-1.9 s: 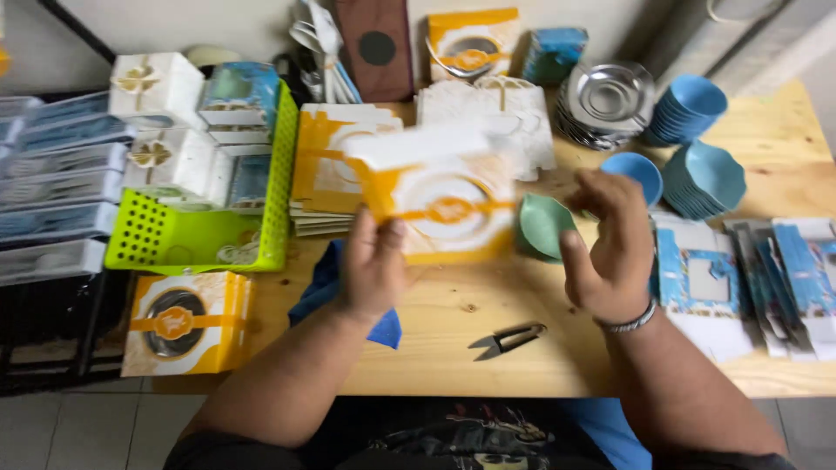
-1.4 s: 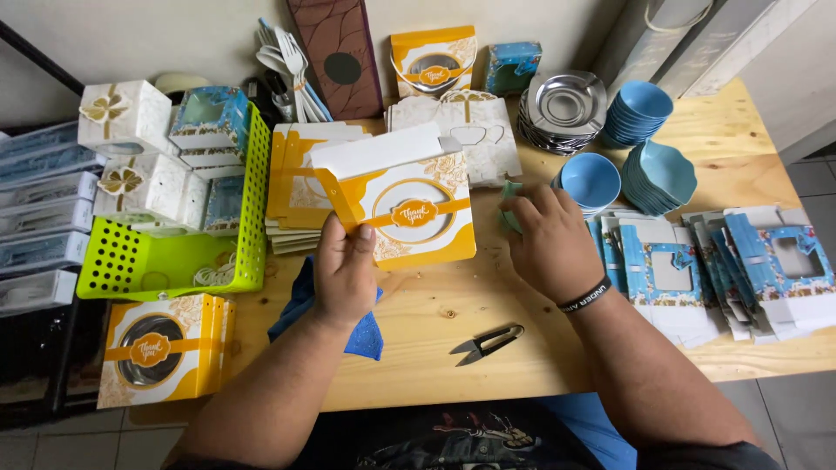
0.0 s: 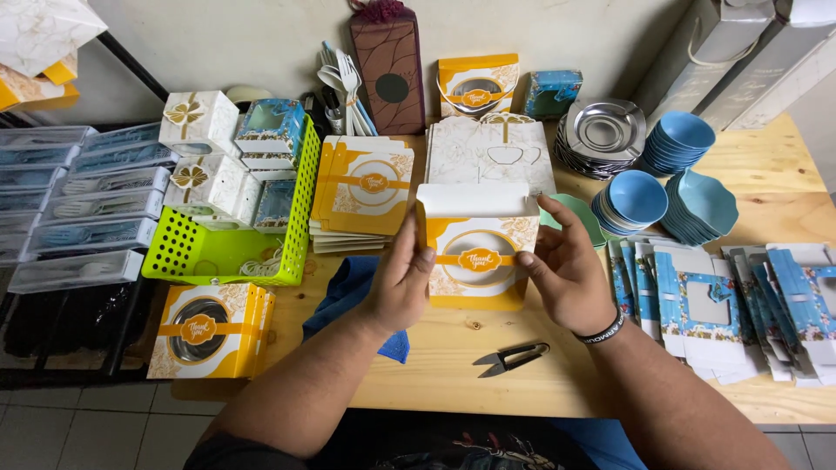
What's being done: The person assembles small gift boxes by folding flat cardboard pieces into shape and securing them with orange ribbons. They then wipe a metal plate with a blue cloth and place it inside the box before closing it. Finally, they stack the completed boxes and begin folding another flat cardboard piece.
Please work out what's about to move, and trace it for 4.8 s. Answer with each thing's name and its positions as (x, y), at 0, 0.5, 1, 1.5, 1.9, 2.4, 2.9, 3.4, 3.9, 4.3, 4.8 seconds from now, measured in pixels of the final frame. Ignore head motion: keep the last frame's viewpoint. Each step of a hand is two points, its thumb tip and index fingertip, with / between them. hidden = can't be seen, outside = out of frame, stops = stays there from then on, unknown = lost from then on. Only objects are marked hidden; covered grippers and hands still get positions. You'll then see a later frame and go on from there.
orange and white Thank You gift box: (478, 251) (473, 261) (473, 270) (467, 269) (470, 266) (468, 264) (458, 263) stops
tall gray cardboard box: (788, 78) (788, 78) (788, 78) (788, 78) (788, 78) (788, 78) (788, 78) (811, 69) outside outside (801, 116)
left hand: (430, 244)/(424, 192) (428, 252)/(421, 202) (426, 253)/(433, 231) (418, 248)/(425, 228) (420, 246)/(428, 227) (420, 244)/(421, 223) (413, 243)/(413, 223) (411, 245)/(412, 226) (414, 248)/(414, 227) (417, 247)/(419, 226) (416, 247)/(424, 229)
right hand: (522, 258)/(541, 197) (513, 264)/(522, 204) (521, 257)/(521, 214) (514, 262)/(515, 222) (518, 256)/(519, 219) (694, 228)/(719, 197) outside outside outside outside unknown

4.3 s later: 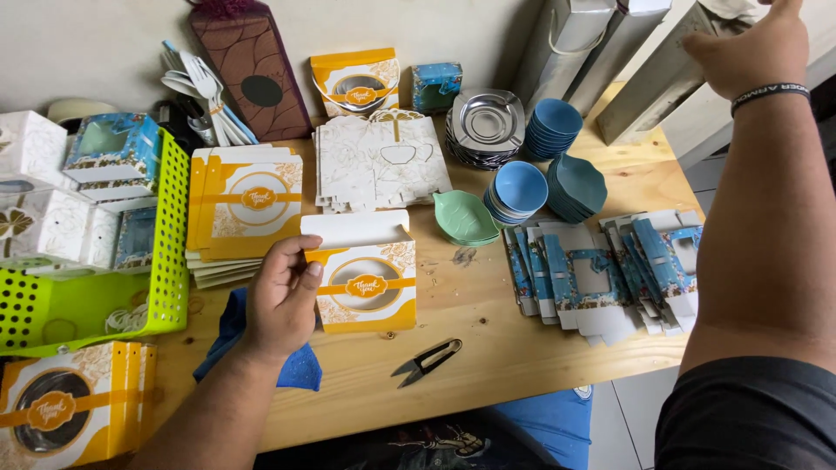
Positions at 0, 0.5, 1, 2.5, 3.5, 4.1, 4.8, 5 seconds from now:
orange and white Thank You gift box: (364, 277) (363, 281) (360, 277) (362, 278) (355, 268) (396, 233) (388, 242) (394, 231)
tall gray cardboard box: (664, 76) (591, 136) stops
left hand: (316, 265)/(315, 242) (312, 267)/(318, 245) (314, 263)/(315, 240) (317, 263)/(316, 239) (292, 249)/(294, 227) (366, 314)/(333, 221) (351, 287)/(332, 224) (354, 298)/(329, 220)

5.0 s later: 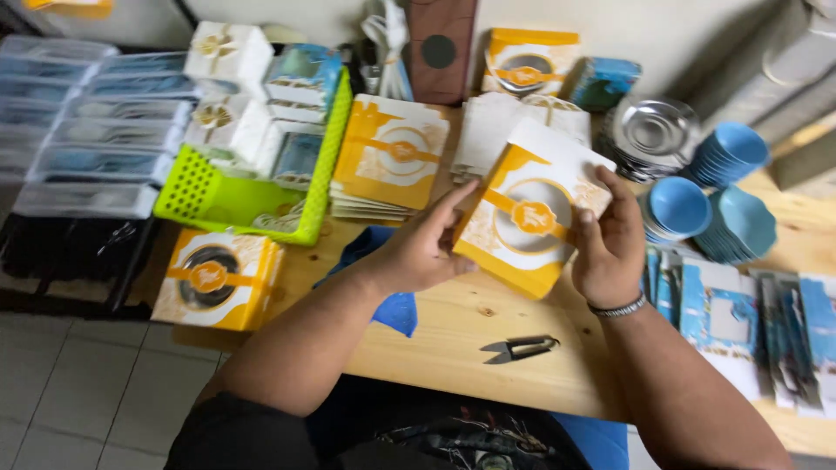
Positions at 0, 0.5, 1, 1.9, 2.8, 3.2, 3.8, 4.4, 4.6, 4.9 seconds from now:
orange and white Thank You gift box: (533, 213) (536, 209) (509, 234) (501, 241) (523, 221) (532, 211) (525, 219) (523, 253) (489, 229) (499, 246)
left hand: (474, 264)/(474, 185) (474, 261)/(475, 185) (469, 238)/(468, 180) (456, 222)/(451, 190) (479, 255)/(461, 170) (481, 262)/(482, 187) (470, 236)/(477, 185) (476, 257)/(483, 235) (456, 225)/(462, 206) (462, 235)/(472, 208)
right hand: (592, 219)/(607, 179) (600, 209)/(619, 168) (558, 224)/(569, 185) (538, 228)/(550, 187) (573, 212)/(590, 180) (588, 202)/(590, 178) (573, 217)/(600, 180) (562, 212)/(537, 221) (573, 258)/(600, 195) (555, 245)/(578, 208)

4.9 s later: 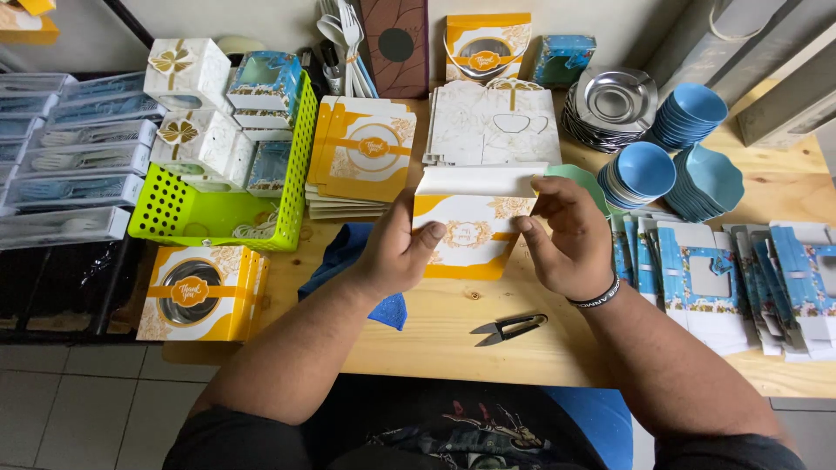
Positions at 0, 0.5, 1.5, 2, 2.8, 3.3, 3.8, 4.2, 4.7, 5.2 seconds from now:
orange and white Thank You gift box: (472, 227) (472, 240) (475, 249) (467, 264) (478, 264) (474, 241) (470, 230) (469, 232) (469, 233) (471, 250)
left hand: (434, 221)/(441, 193) (427, 219)/(416, 177) (437, 218)/(444, 201) (436, 218)/(440, 189) (444, 228)/(441, 204) (461, 237)/(434, 176) (481, 278)/(470, 189) (477, 276)/(490, 205) (485, 279)/(488, 204) (479, 290)/(508, 226)
right hand: (526, 220)/(544, 181) (527, 215)/(529, 193) (533, 210)/(547, 181) (537, 219)/(525, 214) (525, 214)/(534, 213) (525, 215)/(538, 216) (501, 231)/(512, 234) (497, 238)/(509, 233) (498, 231)/(512, 228) (508, 230)/(514, 198)

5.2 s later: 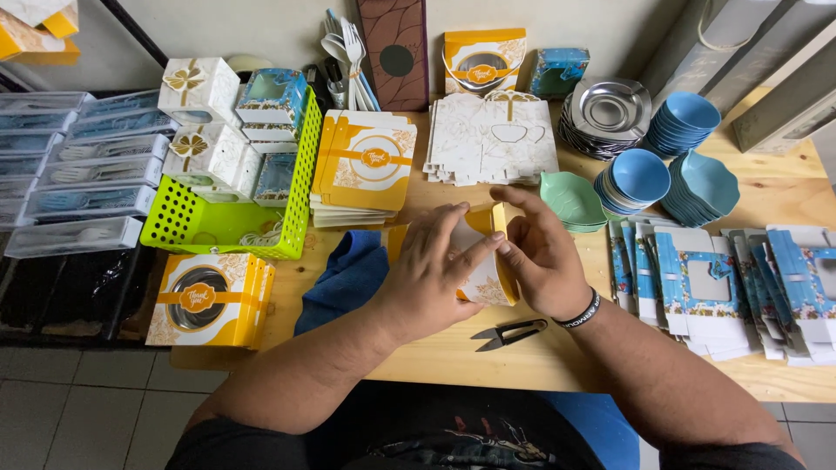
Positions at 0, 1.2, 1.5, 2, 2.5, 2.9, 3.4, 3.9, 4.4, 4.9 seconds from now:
orange and white Thank You gift box: (468, 257) (464, 260) (463, 256) (465, 257) (466, 261) (464, 259) (459, 249) (459, 243) (448, 231) (469, 243)
left hand: (477, 298)/(502, 234) (478, 295)/(502, 236) (478, 295)/(500, 231) (478, 296)/(500, 229) (480, 298)/(501, 236) (477, 292)/(499, 235) (479, 287)/(493, 222) (485, 282)/(482, 213) (483, 272)/(455, 193) (435, 226)/(423, 172)
right hand: (503, 238)/(508, 207) (502, 240)/(494, 205) (502, 239)/(500, 205) (499, 236)/(498, 206) (493, 237)/(492, 217) (498, 244)/(491, 211) (491, 252)/(486, 198) (494, 254)/(479, 203) (477, 270)/(473, 214) (526, 217)/(514, 197)

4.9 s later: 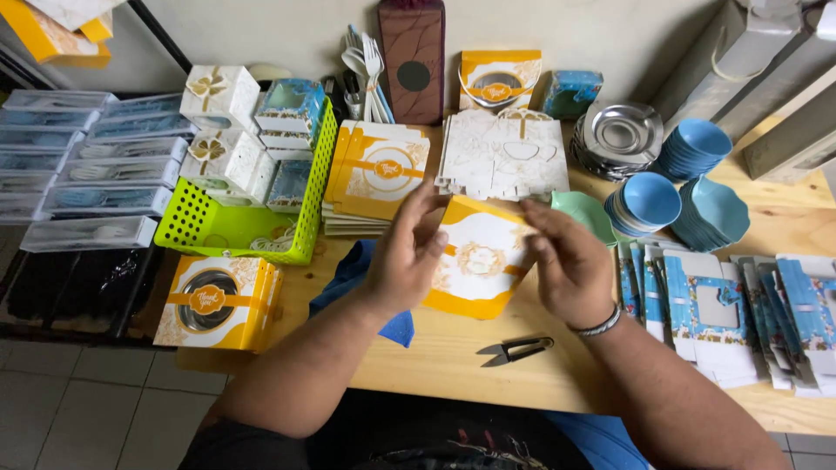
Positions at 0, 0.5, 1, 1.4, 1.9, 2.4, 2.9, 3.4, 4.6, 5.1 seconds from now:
orange and white Thank You gift box: (479, 258) (478, 274) (476, 272) (505, 225) (480, 221) (484, 246) (484, 259) (482, 262) (481, 285) (468, 283)
left hand: (447, 241)/(437, 188) (445, 231)/(458, 211) (439, 226)/(451, 211) (409, 213)/(414, 184) (443, 240)/(426, 180) (442, 243)/(443, 208) (436, 246)/(448, 230) (440, 241)/(453, 222) (461, 250)/(462, 232) (450, 247)/(458, 247)
right hand: (537, 236)/(526, 215) (529, 237)/(524, 224) (525, 244)/(528, 217) (541, 242)/(558, 225) (532, 248)/(549, 207) (516, 253)/(521, 220) (524, 253)/(522, 226) (526, 250)/(524, 232) (510, 255)/(511, 243) (496, 267)/(494, 257)

